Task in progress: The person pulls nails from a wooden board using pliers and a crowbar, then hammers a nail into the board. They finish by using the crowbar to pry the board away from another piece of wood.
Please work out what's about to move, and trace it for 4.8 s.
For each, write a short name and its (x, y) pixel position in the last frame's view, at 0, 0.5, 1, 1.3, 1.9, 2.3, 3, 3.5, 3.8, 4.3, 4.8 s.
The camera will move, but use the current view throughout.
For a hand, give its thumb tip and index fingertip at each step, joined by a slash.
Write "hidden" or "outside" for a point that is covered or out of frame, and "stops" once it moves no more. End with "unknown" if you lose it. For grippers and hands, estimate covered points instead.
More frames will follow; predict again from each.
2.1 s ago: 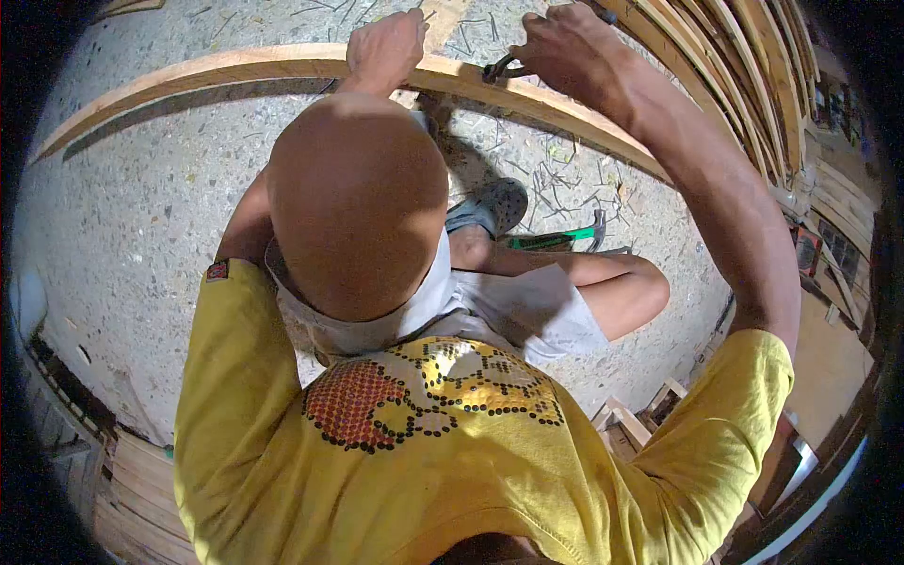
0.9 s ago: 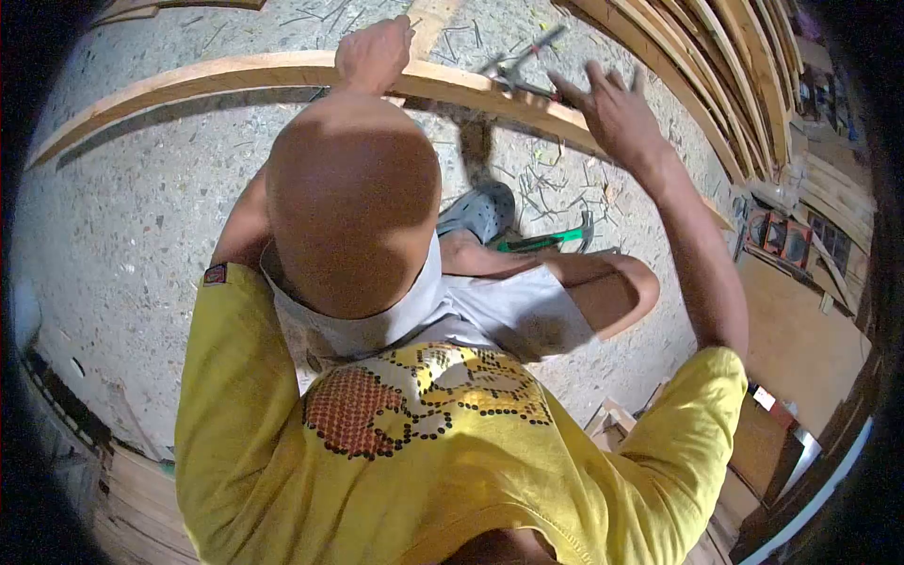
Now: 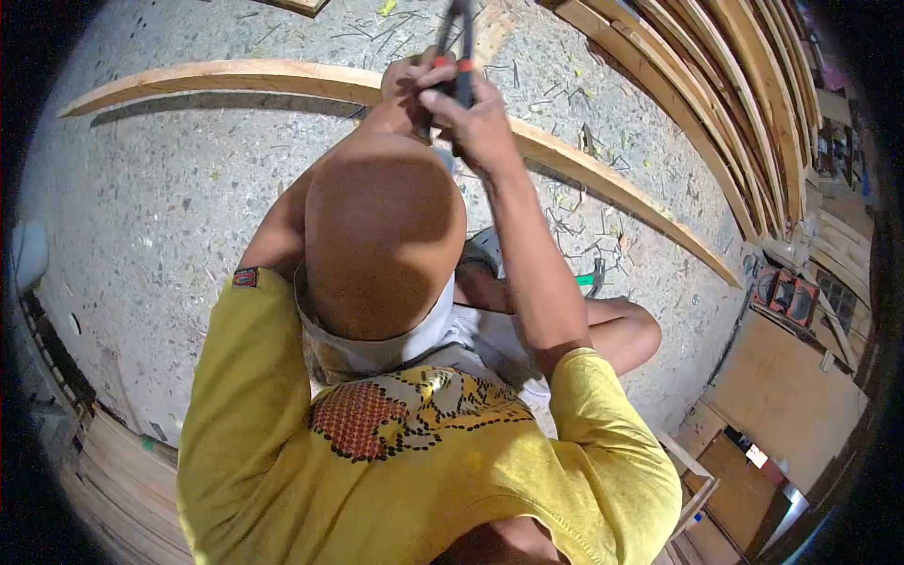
black pincer pliers with red bands: (455, 49) (565, 116) (529, 103) (560, 123) (584, 160) (576, 245) (611, 175) (652, 131) (658, 131) (624, 141) (598, 165)
long curved wooden board: (417, 96) (464, 115) (463, 115) (460, 113) (486, 122) (506, 131) (512, 134) stops
thin metal nail: hidden hidden hidden hidden hidden (538, 120) (545, 115) (557, 113) (558, 113) (544, 117) (538, 109)
left hand: (455, 80)/(458, 71) (458, 66)/(448, 66) (457, 68)/(448, 68) (454, 66)/(446, 65) (478, 69)/(467, 64) (548, 116)/(538, 115) (552, 118)/(540, 109) (555, 123)/(546, 116) (557, 124)/(547, 118) (544, 115)/(526, 113) (547, 112)/(533, 109)
right hand: (423, 100)/(423, 84) (586, 128)/(580, 120) (553, 114)/(554, 103) (591, 136)/(581, 130) (591, 209)/(586, 186) (545, 273)/(560, 254) (605, 212)/(625, 177) (622, 157)/(651, 125) (624, 148)/(653, 125) (610, 179)/(627, 152) (617, 205)/(615, 161)

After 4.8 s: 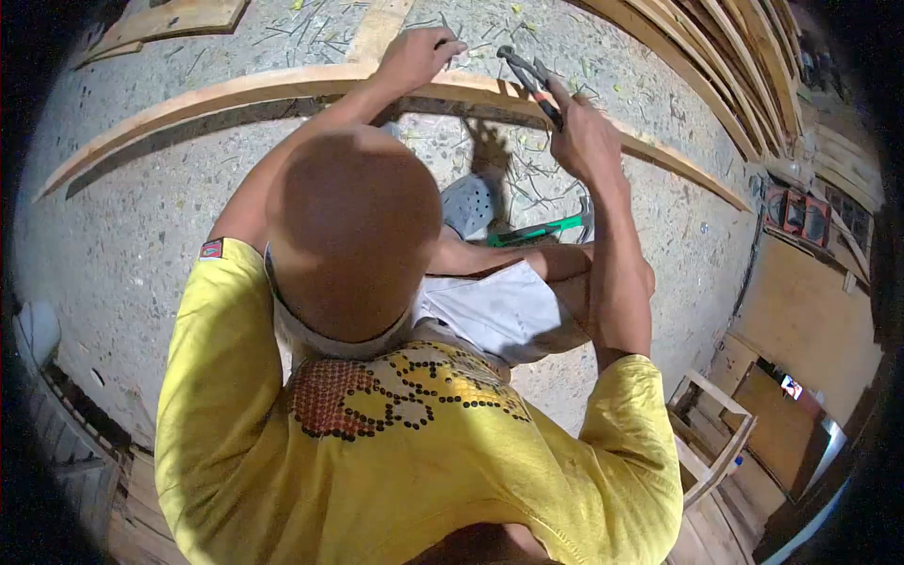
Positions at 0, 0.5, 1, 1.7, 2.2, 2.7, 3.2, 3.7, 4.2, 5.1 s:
black pincer pliers with red bands: (535, 88) (539, 136) (592, 38) (512, 68) (536, 79) (514, 82) (518, 60) (488, 53) (485, 55) (503, 66)
long curved wooden board: (435, 83) (443, 82) (439, 82) (438, 83) (443, 83) (433, 83) (419, 82) (410, 79) stops
thin metal nail: (455, 48) (463, 48) (476, 51) (476, 54) (476, 52) hidden hidden hidden hidden hidden
left hand: (464, 47)/(452, 50) (471, 46)/(456, 54) (480, 56)/(468, 53) (478, 51)/(466, 54) (479, 53)/(456, 63) (470, 45)/(448, 57) (488, 50)/(477, 55) (388, 31)/(376, 31) stops
right hand: (568, 127)/(554, 79) (561, 182)/(560, 131) (568, 70)/(591, 38) (530, 105)/(525, 71) (527, 118)/(543, 89) (567, 102)/(528, 67) (535, 77)/(505, 59) (508, 77)/(498, 52) (504, 54)/(484, 42) (537, 70)/(495, 55)

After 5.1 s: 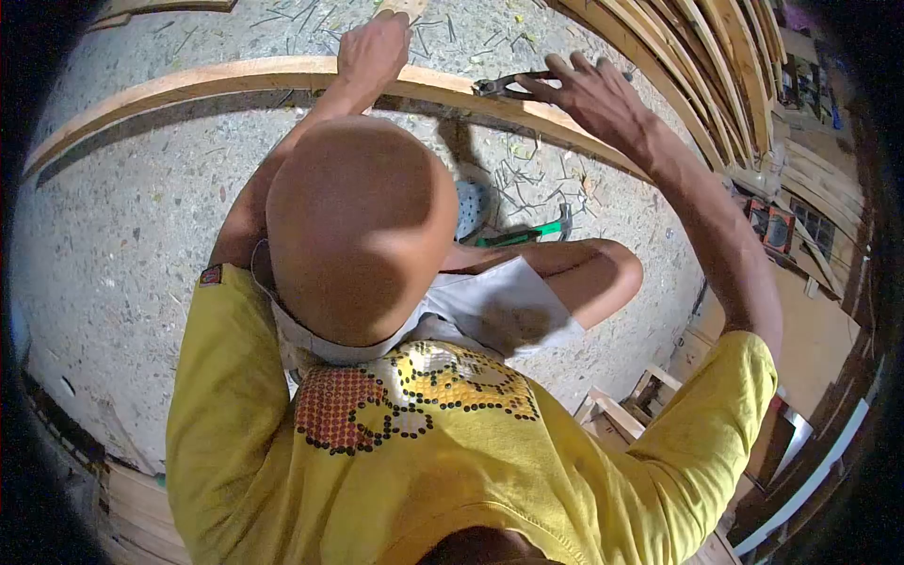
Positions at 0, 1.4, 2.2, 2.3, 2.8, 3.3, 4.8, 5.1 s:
black pincer pliers with red bands: (523, 85) (513, 169) (503, 174) stops
green-handled claw hammer: (533, 233) (533, 233) (541, 246) (550, 252) (554, 145) (524, 196) (536, 178) (546, 170)
long curved wooden board: (424, 85) (437, 90) (452, 85) (449, 83) (439, 81) (446, 81) (455, 88) (458, 89)
left hand: (414, 32)/(403, 28) (423, 41)/(419, 34) (430, 38)/(422, 35) (432, 40)/(424, 37) (434, 39)/(424, 39) (449, 61)/(448, 52) (457, 79)/(448, 72) (459, 80)/(450, 72)
right hand: (560, 97)/(522, 76) (511, 201)/(512, 172) (549, 224)/(544, 230) (558, 228)/(553, 231) (538, 160)/(551, 132) (521, 196)/(533, 171) (534, 181)/(551, 153) (542, 174)/(561, 145)

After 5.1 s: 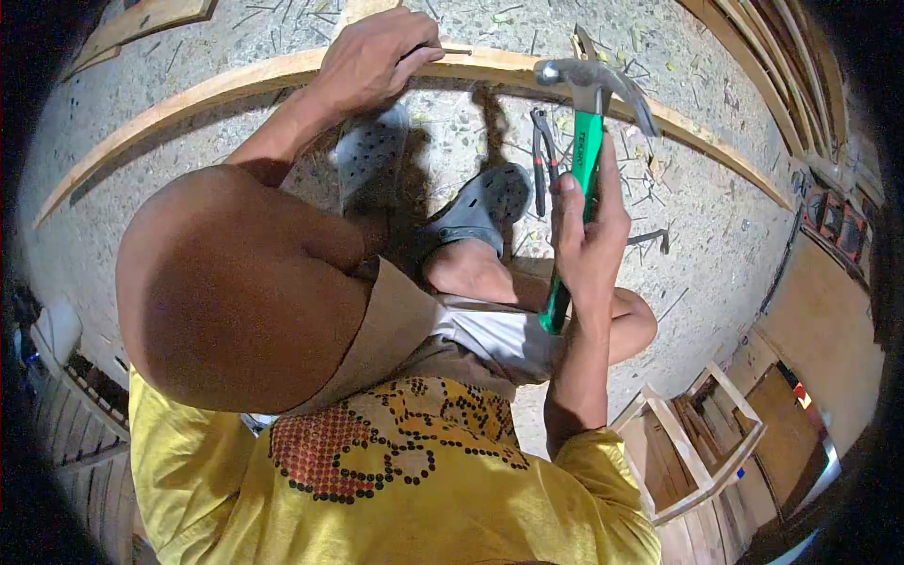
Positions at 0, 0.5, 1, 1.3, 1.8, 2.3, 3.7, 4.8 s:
green-handled claw hammer: (582, 169) (518, 102) (767, 182) (703, 153) (826, 231) (735, 127) (682, 141) (570, 158)
left hand: (442, 52)/(430, 43) (436, 49)/(422, 41) (439, 44)/(425, 39) (440, 49)/(428, 42) (435, 50)/(424, 42) (437, 53)/(427, 45) (438, 70)/(424, 60) (442, 53)/(429, 48)
right hand: (574, 179)/(602, 135) (523, 140)/(537, 80) (732, 174)/(817, 153) (666, 160)/(736, 126) (831, 220)/(853, 187) (706, 133)/(729, 113) (656, 153)/(710, 110) (561, 168)/(590, 122)

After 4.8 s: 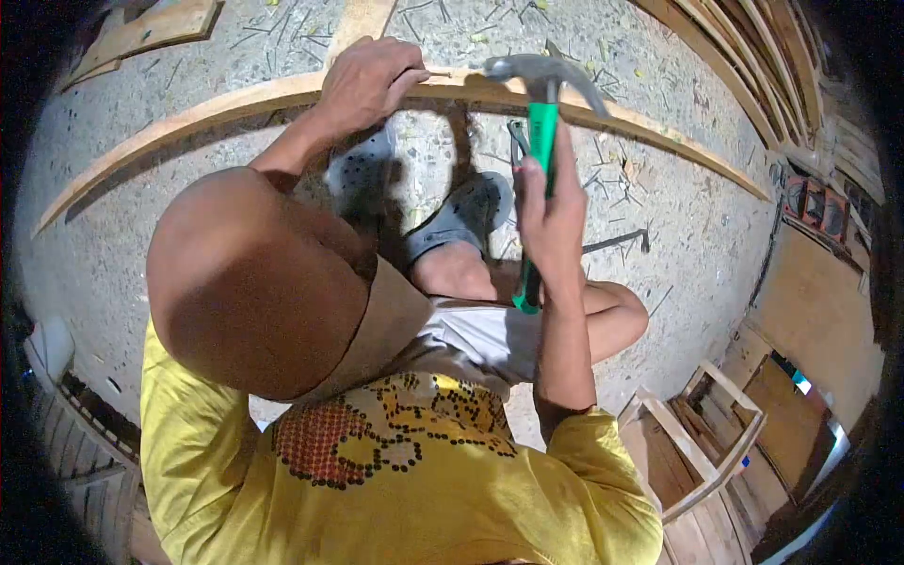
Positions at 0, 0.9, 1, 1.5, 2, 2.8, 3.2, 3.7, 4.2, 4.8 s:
green-handled claw hammer: (540, 153) (741, 161) (763, 173) (579, 199) (558, 257) (549, 252) (573, 232) (638, 176) (583, 127) (577, 133)
long curved wooden board: (431, 85) (435, 85) (434, 86) (442, 89) (515, 88) (444, 58) (404, 40) (401, 42) (414, 42) (431, 43)
left hand: (425, 70)/(414, 66) (428, 76)/(416, 69) (427, 77)/(415, 69) (425, 76)/(415, 70) (458, 29)/(470, 21) (345, 47)/(330, 23) (315, 66)/(296, 14) (354, 90)/(344, 41) stops
right hand: (532, 163)/(555, 122) (735, 155)/(782, 118) (739, 156)/(783, 117) (568, 199)/(592, 166) (574, 232)/(572, 234) (562, 219)/(553, 221) (576, 216)/(571, 210) (613, 180)/(627, 157) (560, 142)/(570, 123) (557, 149)/(583, 130)

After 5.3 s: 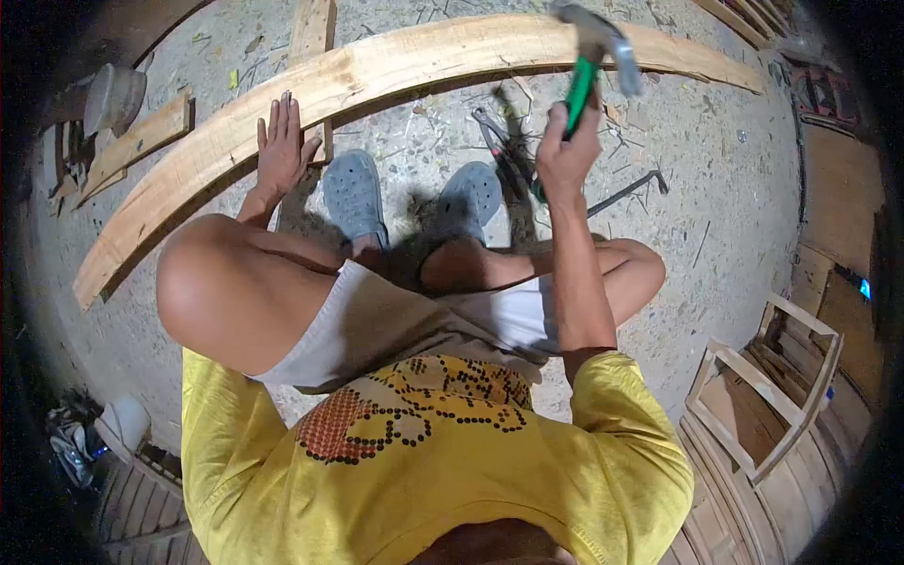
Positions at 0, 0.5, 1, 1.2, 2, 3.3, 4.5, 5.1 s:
green-handled claw hammer: (578, 96) (566, 106) (609, 115) (616, 115) (576, 125) (570, 159) (601, 108) (569, 88)
long curved wooden board: (374, 68) (377, 67) (380, 66) (381, 65) (384, 63) (439, 39) stops
right hand: (557, 105)/(580, 87) (559, 117)/(581, 94) (592, 121)/(626, 109) (597, 116)/(634, 109) (564, 130)/(585, 114) (571, 142)/(569, 148) (588, 115)/(607, 102) (563, 104)/(578, 83)

